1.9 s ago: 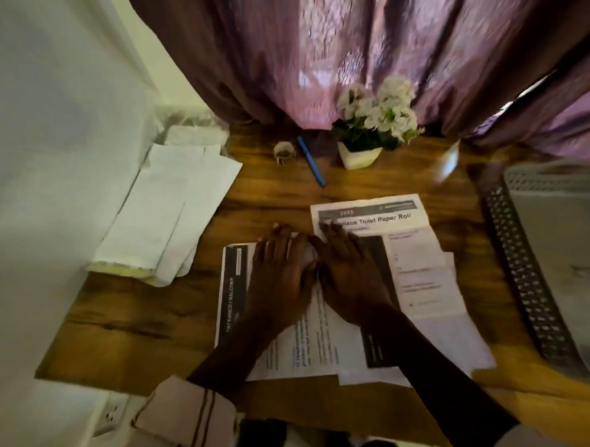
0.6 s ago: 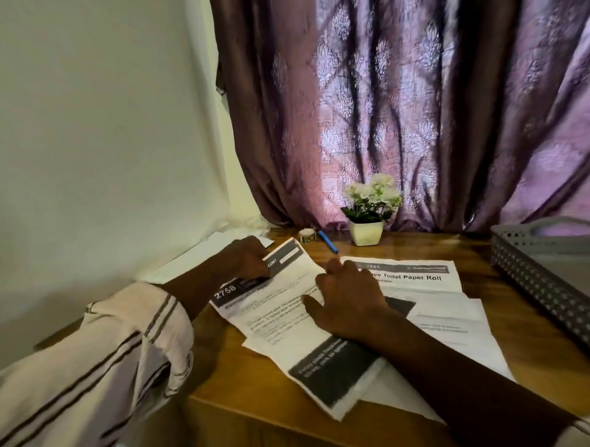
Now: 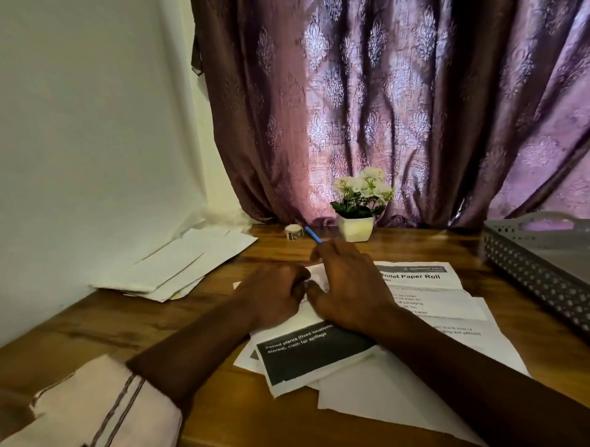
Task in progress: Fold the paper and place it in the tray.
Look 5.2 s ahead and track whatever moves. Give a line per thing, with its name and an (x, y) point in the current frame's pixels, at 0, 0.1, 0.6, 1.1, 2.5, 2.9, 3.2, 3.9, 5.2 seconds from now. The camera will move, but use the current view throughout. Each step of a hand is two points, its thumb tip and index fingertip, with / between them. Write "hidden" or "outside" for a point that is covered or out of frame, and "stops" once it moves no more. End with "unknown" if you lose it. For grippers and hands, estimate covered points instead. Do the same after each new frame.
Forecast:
printed paper sheet with black bands: (309, 332) (311, 328) (320, 322) (317, 310) (325, 256) (333, 256) (327, 268) (307, 278) (293, 277)
white envelope: (157, 265) (157, 265) (157, 265) (157, 265) (157, 265) (157, 265) (157, 265) (157, 265) (319, 192)
left hand: (303, 285)/(310, 279) (304, 290)/(310, 285) (312, 282)/(303, 267) (314, 283)/(311, 264) (320, 236)/(317, 225) (338, 263)/(332, 242) (335, 250)/(334, 239) (311, 257)/(281, 261) (298, 201)/(290, 196)
right hand: (304, 283)/(310, 254) (301, 281)/(293, 260) (331, 273)/(344, 256) (332, 271)/(345, 251) (376, 218)/(357, 230) (358, 257)/(358, 233) (352, 256)/(346, 238) (354, 255)/(354, 240) (314, 230)/(339, 201)

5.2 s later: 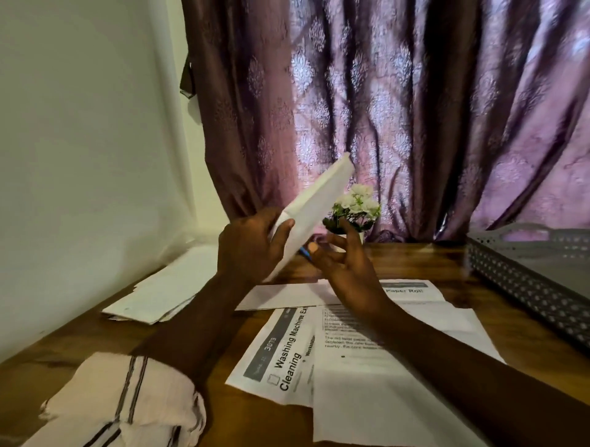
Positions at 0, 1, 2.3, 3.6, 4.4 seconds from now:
printed paper sheet with black bands: (286, 296) (286, 296) hidden (276, 279) (277, 305)
white envelope: (309, 210) (379, 224) (380, 292) (404, 289) (364, 294)
left hand: (289, 219)/(281, 214) (318, 274)/(331, 266) (344, 296)/(339, 291) (281, 250)/(267, 263) (296, 293)/(274, 276)
right hand: (306, 247)/(329, 218) (440, 199)/(390, 212) (385, 217)/(383, 213) (336, 285)/(339, 258) (329, 280)/(333, 270)

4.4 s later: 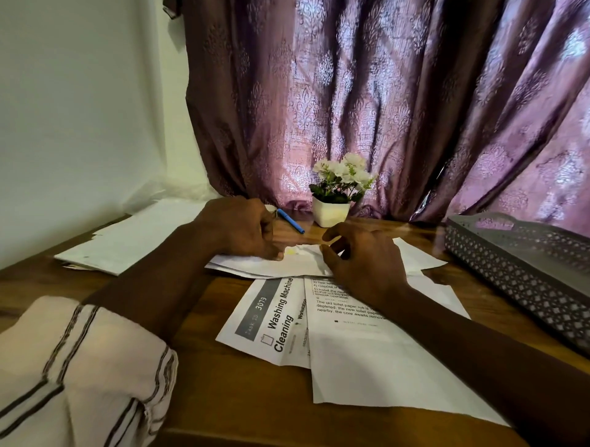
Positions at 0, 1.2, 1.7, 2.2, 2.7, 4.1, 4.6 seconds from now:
printed paper sheet with black bands: (263, 265) (270, 261) (286, 256) hidden hidden hidden hidden
white envelope: (369, 258) (371, 258) (372, 258) (354, 254) (357, 263) (360, 266) (360, 267)
left hand: (285, 254)/(262, 235) (279, 250)/(274, 241) (278, 259)/(278, 240) (308, 253)/(290, 230) (297, 257)/(293, 234) (254, 230)/(263, 232) (278, 270)/(289, 249)
right hand: (322, 244)/(326, 235) (305, 262)/(309, 250) (304, 255)/(310, 240) (316, 239)/(313, 235) (302, 265)/(301, 248) (302, 269)/(294, 253) (293, 282)/(292, 254)

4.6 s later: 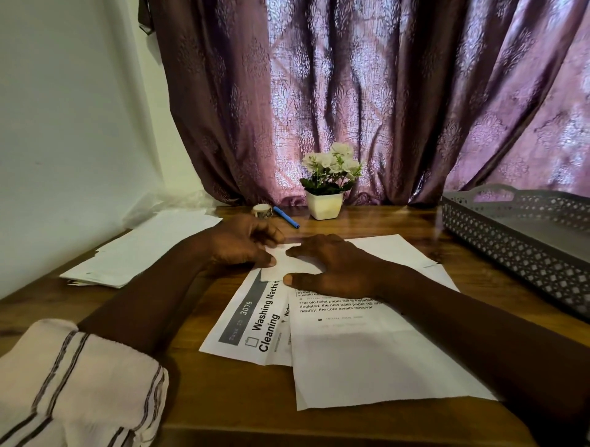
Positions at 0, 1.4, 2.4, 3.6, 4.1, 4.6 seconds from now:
white envelope: (350, 255) (326, 248) (334, 249) (321, 247) stops
small roll of stamps: (262, 210) (262, 210) (267, 210) (323, 223) (325, 219) (319, 219)
left hand: (273, 267)/(282, 245) (326, 242)/(325, 239) (277, 217)/(265, 203) (328, 232)/(315, 234) (328, 228)/(320, 231) (323, 223)/(310, 231)
right hand: (284, 277)/(285, 250) (297, 259)/(301, 238) (308, 252)/(319, 239) (336, 228)/(336, 227) (341, 213)/(341, 213) (350, 211)/(352, 209)

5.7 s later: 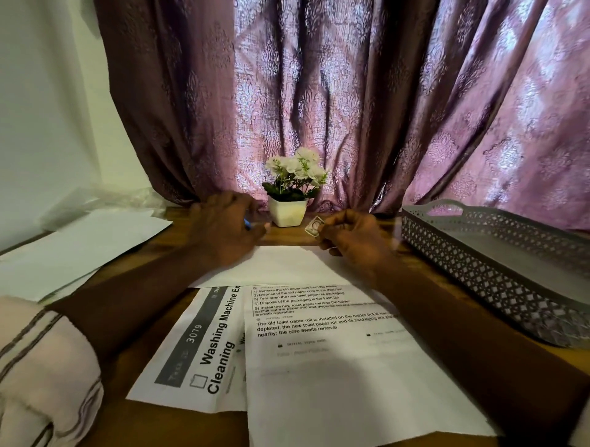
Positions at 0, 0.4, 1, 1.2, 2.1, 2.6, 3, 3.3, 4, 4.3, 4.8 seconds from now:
white envelope: (281, 267) (292, 267) (291, 270) (290, 271) (302, 266) (316, 262) (310, 265) (300, 263) (300, 264) (307, 262) (306, 269)
single postage stamp: (314, 226) (333, 239) (333, 252) (331, 253) (335, 254) (336, 255) (337, 253) (333, 256) (336, 254) stops
left hand: (268, 226)/(255, 212) (299, 259)/(292, 255) (300, 261)/(294, 256) (301, 261)/(295, 256) (326, 235)/(327, 233) (327, 251)/(332, 252) (331, 247)/(328, 255) (326, 253)/(329, 253) (329, 250)/(329, 253) (326, 249)/(327, 250) (336, 253)/(327, 253)
right hand: (323, 234)/(325, 229) (341, 243)/(341, 242) (334, 249)/(335, 249) (335, 251)/(336, 254) (341, 249)/(345, 251) (340, 253)/(339, 253) (348, 248)/(345, 251) (337, 253)/(345, 254) (350, 255)/(348, 255) (351, 250)/(346, 255) (343, 246)/(352, 245)

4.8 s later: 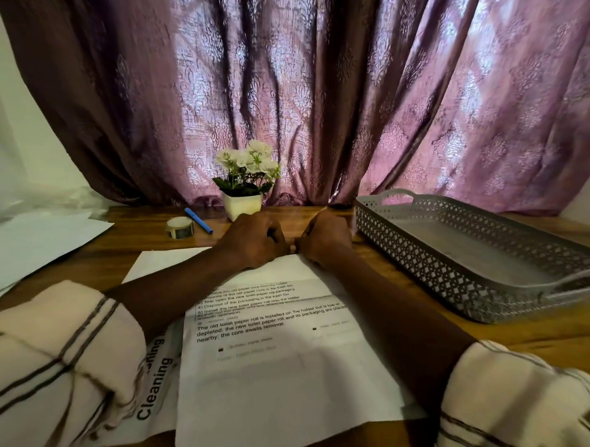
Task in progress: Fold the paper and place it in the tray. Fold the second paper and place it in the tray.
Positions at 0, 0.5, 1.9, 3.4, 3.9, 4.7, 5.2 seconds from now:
white envelope: (249, 268) (251, 268) (249, 268) (250, 249) (434, 204) (455, 247) (418, 249)
single postage stamp: (292, 247) (292, 248) (291, 246) (299, 217) (532, 186) hidden hidden
left hand: (291, 247)/(281, 248) (288, 243)/(278, 243) (298, 237)/(274, 230) (269, 275)/(266, 234) (308, 339)/(317, 298) (302, 333)/(312, 301) (240, 254)/(230, 232)
right hand: (299, 239)/(308, 237) (297, 254)/(306, 250) (316, 259)/(305, 252) (294, 231)/(302, 231) (501, 201)/(521, 195) (463, 243)/(483, 222) (248, 300)/(261, 263)

